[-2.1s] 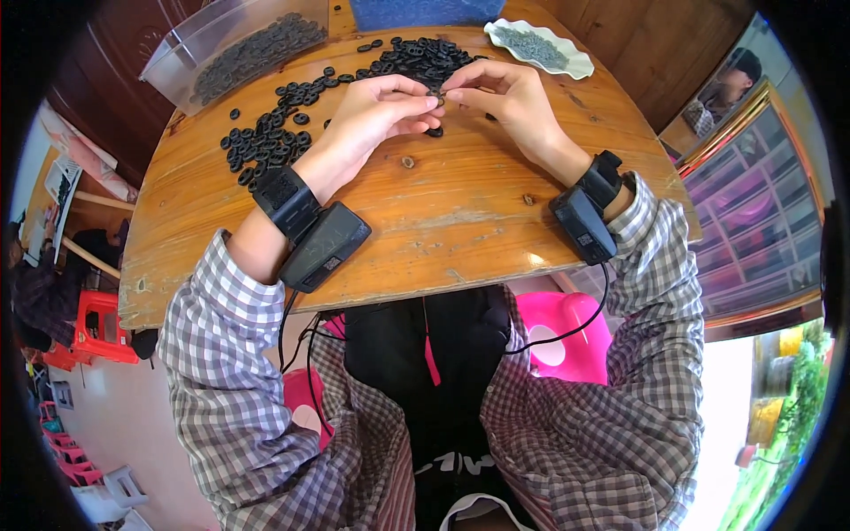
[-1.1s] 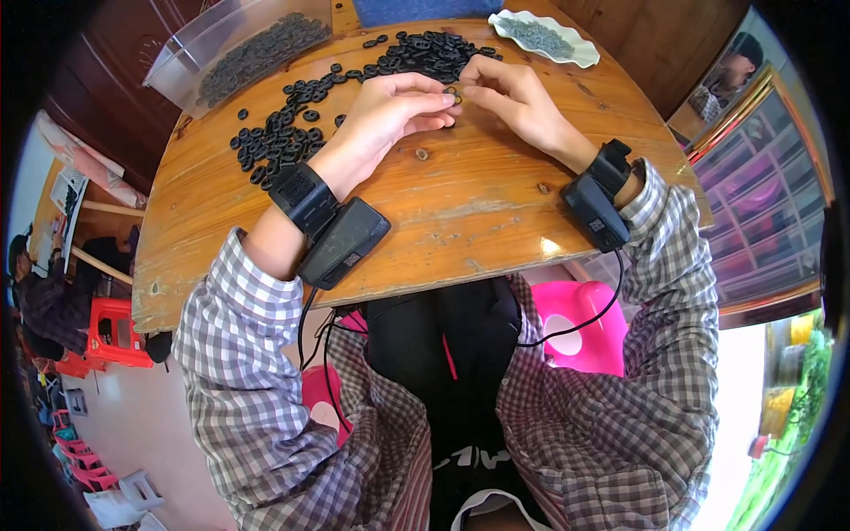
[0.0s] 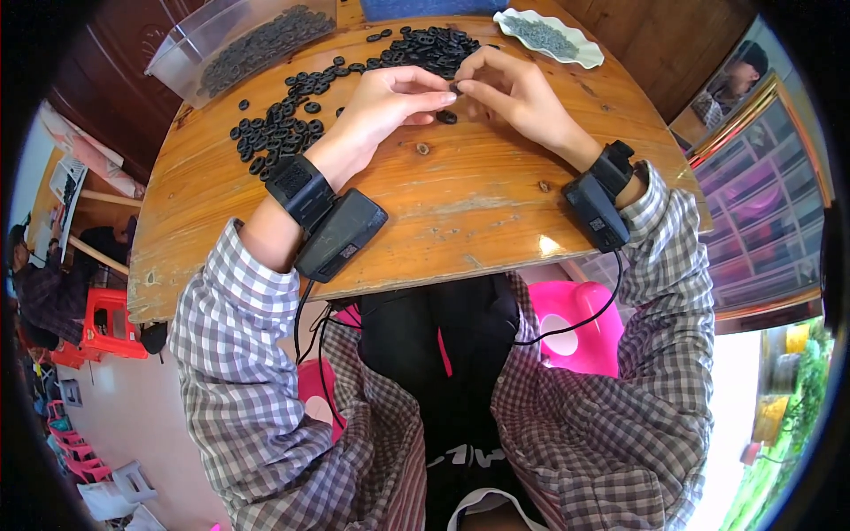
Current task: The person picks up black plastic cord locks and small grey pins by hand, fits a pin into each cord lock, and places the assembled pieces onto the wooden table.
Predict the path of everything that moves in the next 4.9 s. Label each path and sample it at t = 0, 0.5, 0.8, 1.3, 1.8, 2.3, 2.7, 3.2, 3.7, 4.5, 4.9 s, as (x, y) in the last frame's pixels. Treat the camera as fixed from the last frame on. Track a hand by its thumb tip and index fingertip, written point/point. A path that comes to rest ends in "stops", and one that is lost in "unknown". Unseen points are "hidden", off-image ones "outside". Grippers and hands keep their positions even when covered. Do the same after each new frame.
black oval cord lock piece: (446, 117) (438, 112) (414, 72) (428, 83) (439, 92) (448, 96) (450, 89) (448, 90) (454, 90) (459, 89) (454, 96)
left hand: (447, 98)/(449, 94) (447, 124)/(447, 113) (424, 84)/(429, 71) (425, 77)/(428, 79) (439, 89)/(441, 86) (442, 90)/(443, 91) (441, 86)/(444, 88) (438, 87)/(447, 93) (442, 86)/(450, 93) stops
right hand: (463, 87)/(463, 83) (476, 91)/(472, 82) (469, 100)/(456, 88) (472, 89)/(457, 71) (468, 87)/(464, 84) (463, 87)/(459, 87) (464, 88)/(463, 97) (467, 91)/(469, 101) (471, 86)/(468, 100) (470, 83)/(468, 97) (464, 97)/(461, 76)

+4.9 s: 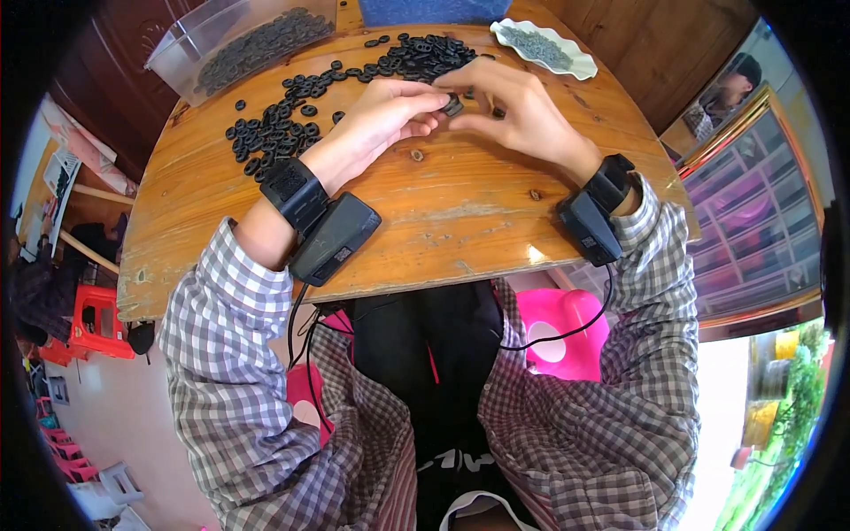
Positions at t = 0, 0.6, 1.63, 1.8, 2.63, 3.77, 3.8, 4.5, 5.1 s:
black oval cord lock piece: (450, 105) (451, 124) hidden hidden hidden hidden hidden hidden hidden
left hand: (442, 98)/(450, 102) (447, 118)/(447, 128) (340, 48)/(350, 29) (351, 75)/(364, 55) (312, 63)/(318, 60) (403, 49)/(404, 43) (407, 56)/(411, 49) (432, 95)/(439, 94) (440, 98)/(445, 96)
right hand: (460, 106)/(458, 86) (454, 133)/(458, 113) (563, 72)/(558, 65) (558, 70)/(553, 63) (555, 67)/(550, 58) (546, 40)/(542, 21) (533, 40)/(529, 19) (463, 94)/(461, 88) (458, 93)/(470, 102)

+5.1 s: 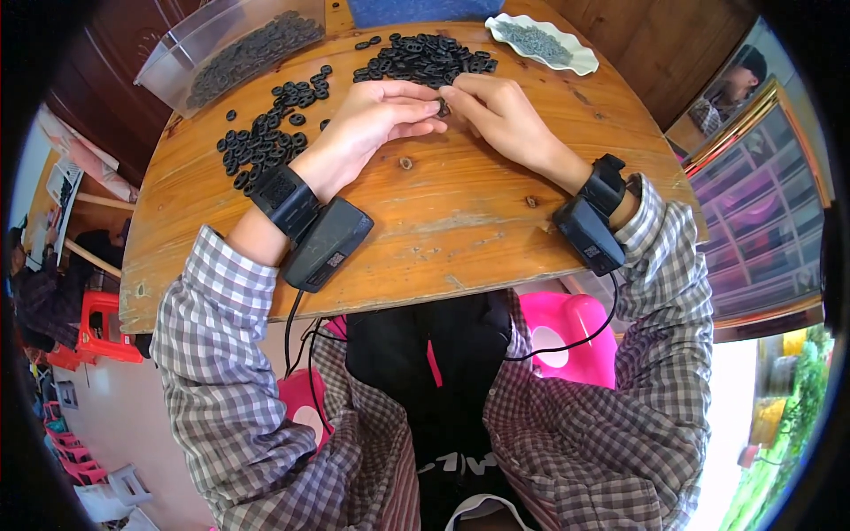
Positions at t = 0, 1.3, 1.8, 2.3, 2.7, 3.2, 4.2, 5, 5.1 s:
left hand: (432, 101)/(438, 98) (384, 106)/(388, 87) (408, 102)/(412, 87) (413, 115)/(417, 105) (421, 118)/(419, 105) (422, 114)/(429, 99) (420, 98)/(422, 88) stops
right hand: (451, 95)/(464, 104) (463, 100)/(452, 88) (452, 107)/(450, 98) (449, 107)/(442, 99) (447, 110)/(441, 101) (443, 111)/(437, 101) (454, 95)/(450, 89) stops

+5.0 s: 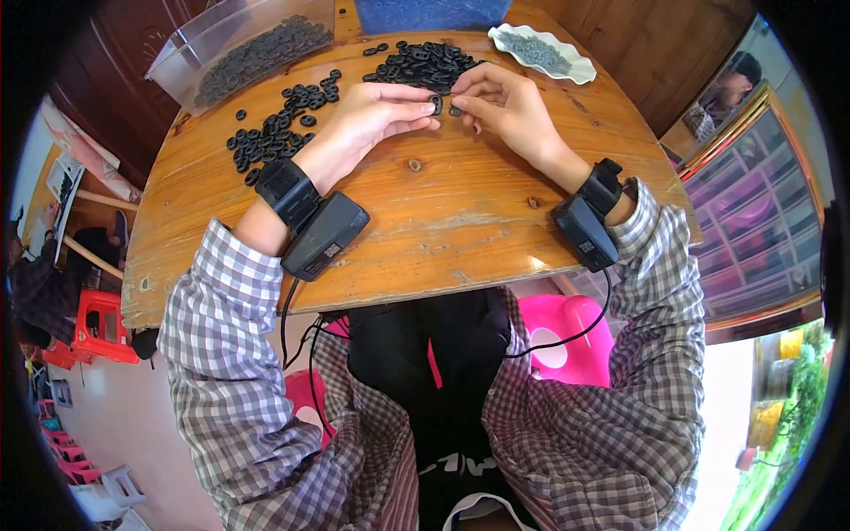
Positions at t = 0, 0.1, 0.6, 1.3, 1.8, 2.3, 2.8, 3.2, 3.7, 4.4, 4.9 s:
black oval cord lock piece: (436, 105) (434, 105) (442, 111) (444, 110) (446, 110) (446, 114) (446, 120) (444, 118) hidden hidden hidden
left hand: (426, 103)/(430, 96) (425, 104)/(429, 97) (432, 109)/(437, 102) (432, 109)/(436, 104) (433, 109)/(437, 104) (437, 109)/(439, 98) (440, 116)/(441, 99) (434, 116)/(434, 98) outside (404, 70)/(405, 61) (429, 100)/(430, 92)
right hand: (457, 99)/(456, 95) (458, 99)/(457, 95) (457, 100)/(457, 98) (457, 102)/(459, 98) (453, 102)/(456, 98) (446, 128)/(442, 100) (447, 133)/(450, 110) (443, 130)/(448, 110) (546, 62)/(540, 51) (545, 67)/(539, 62) (553, 74)/(545, 62)

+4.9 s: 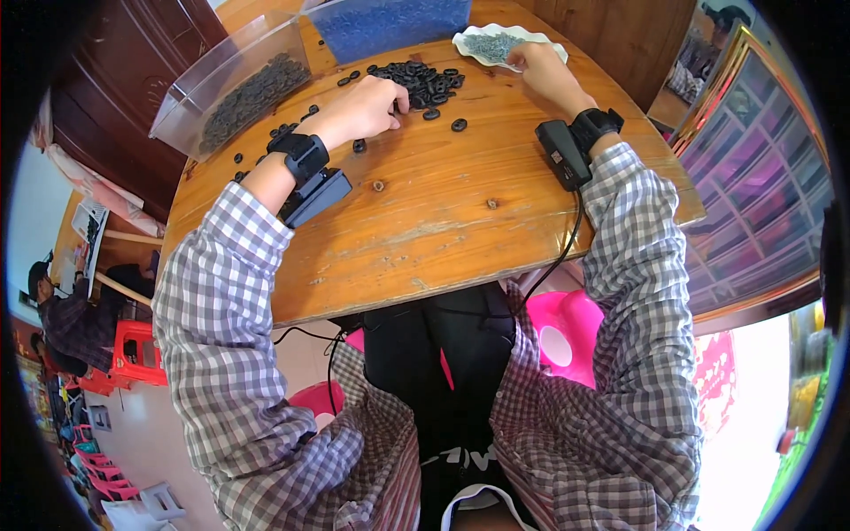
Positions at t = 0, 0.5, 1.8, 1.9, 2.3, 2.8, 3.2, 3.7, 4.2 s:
left hand: (400, 119)/(401, 111) (426, 104)/(430, 98) (390, 131)/(398, 123) (394, 132)/(401, 126) (393, 132)/(401, 129) (395, 132)/(402, 129) (395, 131)/(402, 128) (397, 134)/(404, 130) (401, 138)/(408, 131)
right hand: (523, 68)/(514, 57) (526, 65)/(517, 58) (418, 116)/(412, 111) (420, 121)/(416, 116) (424, 123)/(420, 118) (422, 128)/(419, 120) (421, 125)/(420, 120) (415, 121)/(427, 130) (422, 123)/(430, 131)

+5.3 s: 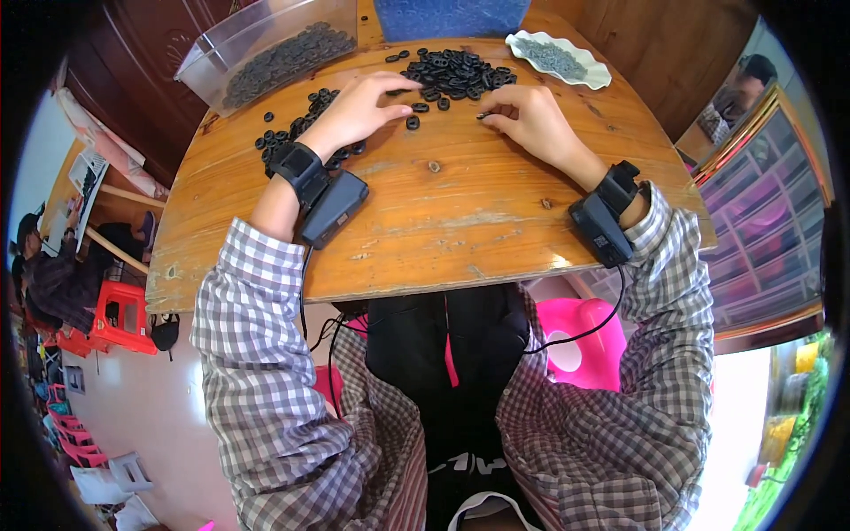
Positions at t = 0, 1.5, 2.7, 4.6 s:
black oval cord lock piece: (482, 117) (469, 118) (467, 119) (472, 136)
black oval cord lock piece: (420, 108) (452, 112) (460, 116) (470, 135)
left hand: (411, 107)/(415, 88) (443, 111)/(451, 108) (447, 114)/(455, 111) (460, 137)/(456, 108)
right hand: (488, 114)/(486, 105) (474, 119)/(477, 126) (474, 120)/(480, 125) (474, 159)/(469, 129)

